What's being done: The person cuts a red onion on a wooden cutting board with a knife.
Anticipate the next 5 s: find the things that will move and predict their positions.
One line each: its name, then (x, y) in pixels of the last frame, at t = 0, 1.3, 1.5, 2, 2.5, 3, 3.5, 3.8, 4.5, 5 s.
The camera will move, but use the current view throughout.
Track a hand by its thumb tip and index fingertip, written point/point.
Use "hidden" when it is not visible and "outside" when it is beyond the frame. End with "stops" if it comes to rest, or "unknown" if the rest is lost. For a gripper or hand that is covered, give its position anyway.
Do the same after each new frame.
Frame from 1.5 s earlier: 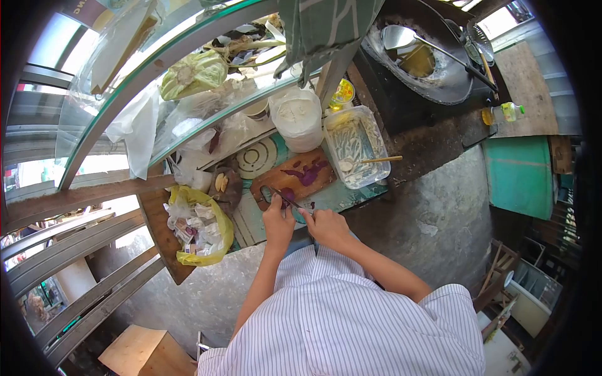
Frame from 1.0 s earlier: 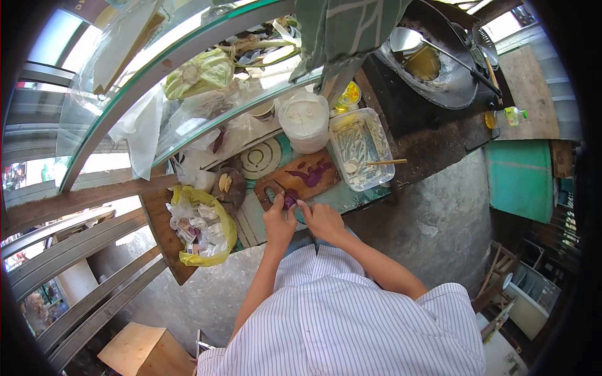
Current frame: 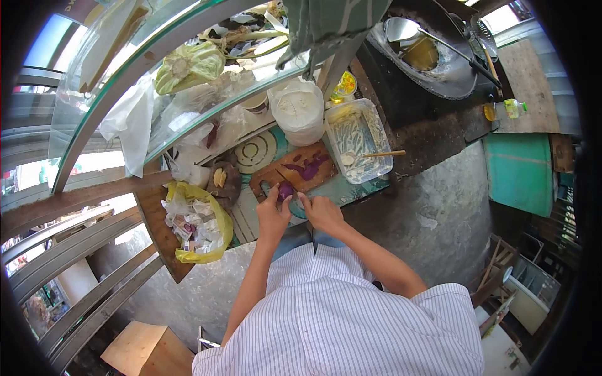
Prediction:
kitchen knife: (291, 185) (305, 183) (305, 184) (299, 186) (288, 208) (295, 199) (290, 196) (289, 187) (286, 194) (286, 189)
right hand: (301, 196)/(315, 212) (313, 189)/(322, 210) (314, 188)/(322, 212) (310, 196)/(321, 214) (301, 221)/(315, 226) (307, 213)/(319, 223) (300, 205)/(312, 216) (301, 199)/(310, 212) (297, 202)/(309, 216) (295, 198)/(308, 213)

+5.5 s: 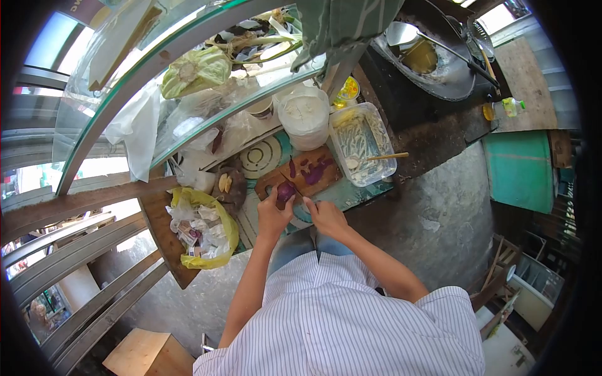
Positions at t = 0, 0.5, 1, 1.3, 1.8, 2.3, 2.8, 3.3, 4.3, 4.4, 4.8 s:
kitchen knife: (294, 188) (305, 193) (294, 206) (295, 205) (300, 199) (302, 203) (294, 187) (298, 187) (297, 203) stops
left hand: (291, 198)/(279, 184) (292, 202)/(280, 186) (293, 198)/(273, 186) (300, 200)/(285, 186) (301, 202)/(294, 192) (297, 204)/(288, 191) (300, 202)/(289, 186) (300, 201)/(288, 188) (300, 196)/(283, 187) (299, 197)/(283, 190) (292, 201)/(283, 192)
right hand: (306, 199)/(316, 217) (311, 199)/(318, 216) (306, 215)/(320, 225) (308, 215)/(324, 221) (310, 210)/(324, 220) (310, 212)/(324, 225) (306, 199)/(319, 213) (308, 196)/(317, 212) (312, 216)/(327, 224) (309, 215)/(324, 223) (308, 208)/(322, 220)

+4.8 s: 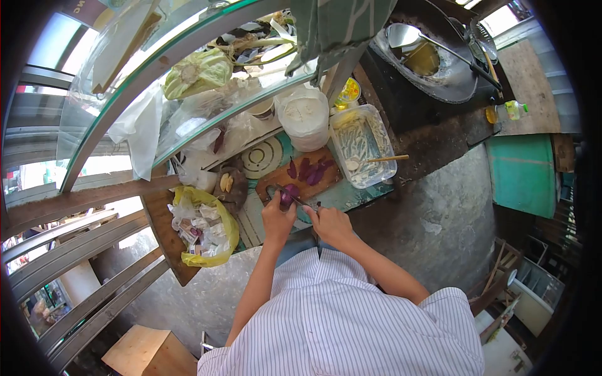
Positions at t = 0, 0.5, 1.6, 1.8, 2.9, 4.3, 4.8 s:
kitchen knife: (295, 199) (294, 188) (297, 196) (288, 205) (285, 198) (294, 198) (301, 189)
right hand: (307, 209)/(321, 221) (304, 200)/(316, 215) (306, 204)/(320, 219) (301, 214)/(317, 225) (291, 203)/(308, 216) (301, 202)/(316, 218) (308, 189)/(323, 210)

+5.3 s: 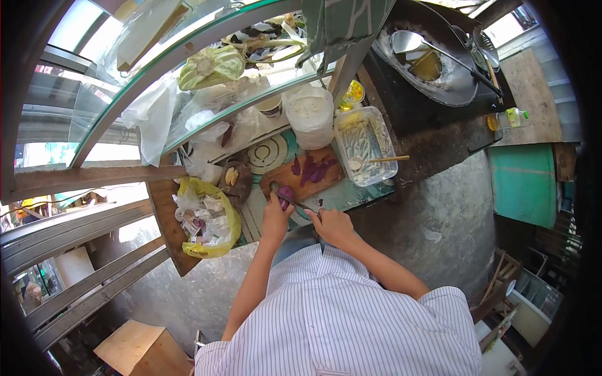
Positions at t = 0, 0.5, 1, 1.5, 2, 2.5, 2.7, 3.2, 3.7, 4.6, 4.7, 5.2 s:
kitchen knife: (295, 203) (292, 198) (291, 192) (299, 196) (300, 196) (297, 193) (300, 191) (298, 195) (295, 196) (305, 196) (297, 197) (295, 200)
right hand: (308, 213)/(323, 222) (302, 206)/(317, 217) (300, 197)/(315, 212) (304, 199)/(317, 215) (306, 203)/(318, 220) (302, 197)/(313, 214) (308, 192)/(320, 216) (307, 198)/(321, 217) (303, 202)/(321, 216) (312, 201)/(326, 221) (309, 206)/(325, 221) (305, 210)/(323, 223)

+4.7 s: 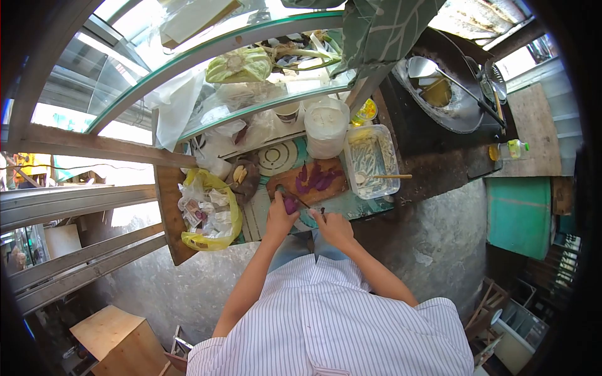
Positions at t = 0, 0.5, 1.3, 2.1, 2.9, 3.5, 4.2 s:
right hand: (313, 211)/(325, 228) (309, 214)/(324, 230) (309, 209)/(320, 227) (309, 216)/(323, 230) (305, 197)/(316, 216) (313, 217)/(328, 230) (300, 205)/(317, 217)

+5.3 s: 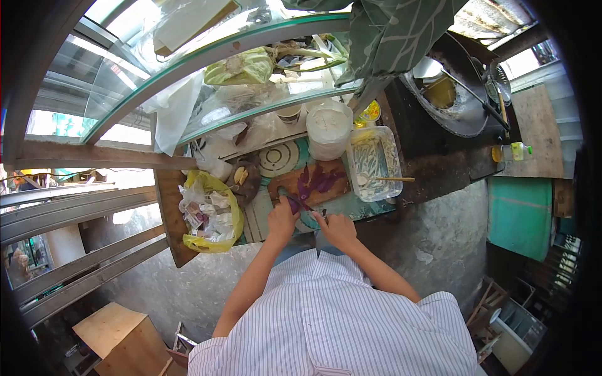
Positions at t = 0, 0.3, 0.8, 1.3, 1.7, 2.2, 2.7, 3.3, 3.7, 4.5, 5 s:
right hand: (314, 215)/(329, 227) (313, 215)/(329, 228) (312, 206)/(327, 220) (316, 209)/(331, 224) (316, 216)/(331, 228) (318, 209)/(331, 226) (314, 204)/(327, 223) (314, 211)/(326, 226) (316, 214)/(330, 230) (315, 200)/(324, 218) (316, 213)/(329, 227)

